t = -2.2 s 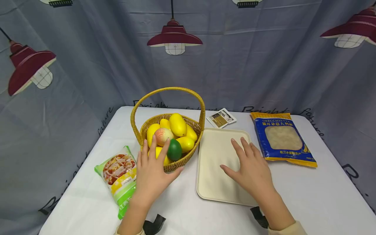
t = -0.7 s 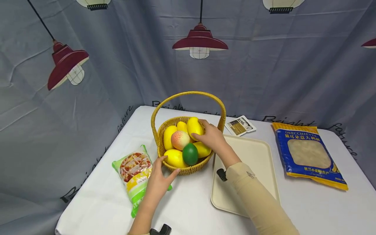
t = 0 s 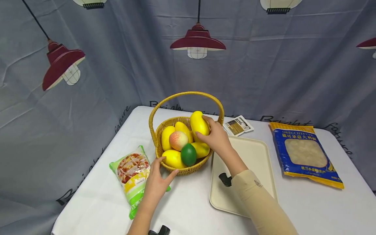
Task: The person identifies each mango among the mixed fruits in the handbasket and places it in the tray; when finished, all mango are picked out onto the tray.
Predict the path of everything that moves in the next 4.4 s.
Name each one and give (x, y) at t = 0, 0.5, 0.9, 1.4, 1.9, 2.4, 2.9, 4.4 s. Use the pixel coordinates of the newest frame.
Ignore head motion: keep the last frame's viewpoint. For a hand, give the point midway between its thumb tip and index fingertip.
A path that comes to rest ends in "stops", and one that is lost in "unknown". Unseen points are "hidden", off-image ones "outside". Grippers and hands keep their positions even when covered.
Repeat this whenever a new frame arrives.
yellow mango: (199, 125) (221, 135) (237, 139) (225, 143) (223, 141) (223, 141) (223, 145) (223, 145)
right hand: (203, 124) (230, 138) (242, 143) (231, 145) (227, 144) (228, 142) (222, 136) (200, 148)

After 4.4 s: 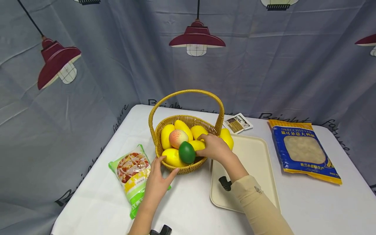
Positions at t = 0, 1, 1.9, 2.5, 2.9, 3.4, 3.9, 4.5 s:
yellow mango: (197, 147) (230, 141) (243, 141) (241, 143) stops
right hand: (200, 146) (237, 143) (249, 142) (247, 144) (249, 143) (251, 134) (211, 129) (200, 132)

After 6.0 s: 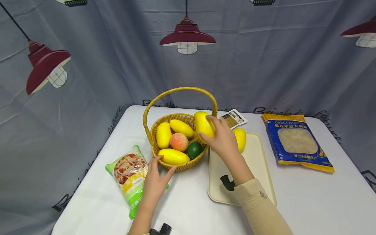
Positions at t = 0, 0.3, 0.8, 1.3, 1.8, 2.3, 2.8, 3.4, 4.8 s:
yellow mango: (204, 125) (227, 126) (259, 135) (256, 142) stops
yellow mango: (173, 157) (173, 157) (173, 157) (173, 157) (173, 157) (173, 157) (173, 157) (173, 156) (177, 147)
right hand: (207, 125) (229, 126) (264, 129) (263, 137) (263, 137) (265, 129) (227, 127) (183, 148) (181, 146)

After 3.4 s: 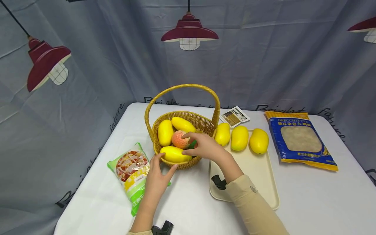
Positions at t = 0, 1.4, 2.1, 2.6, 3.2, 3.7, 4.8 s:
yellow mango: (175, 154) (179, 145) (228, 149) (226, 163) (220, 163) (218, 166) (218, 166)
right hand: (185, 146) (183, 144) (235, 148) (231, 158) (225, 157) (229, 153) (194, 120)

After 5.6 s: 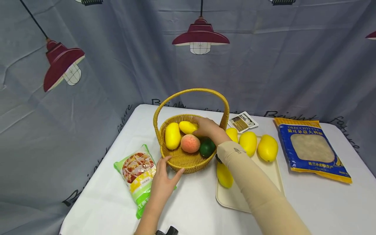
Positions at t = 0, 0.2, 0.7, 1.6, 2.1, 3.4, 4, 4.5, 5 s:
yellow mango: (189, 127) (189, 127) (190, 126) (212, 129) (248, 145) (249, 174) stops
right hand: (194, 127) (193, 127) (195, 125) (217, 128) (256, 146) (257, 172) (256, 169) (260, 171) (257, 172)

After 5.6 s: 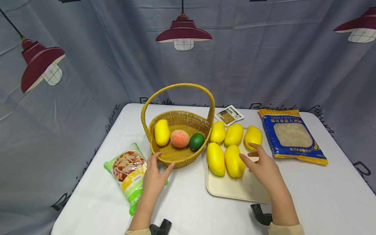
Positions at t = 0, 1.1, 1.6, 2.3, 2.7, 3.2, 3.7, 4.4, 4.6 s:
yellow mango: (162, 133) (162, 133) (163, 133) (162, 135) (163, 132) (167, 122) (189, 126) (261, 139) (273, 148)
right hand: (248, 149) (168, 115) (165, 120) (162, 126) (164, 123) (168, 112) (191, 114) (270, 127) (282, 136)

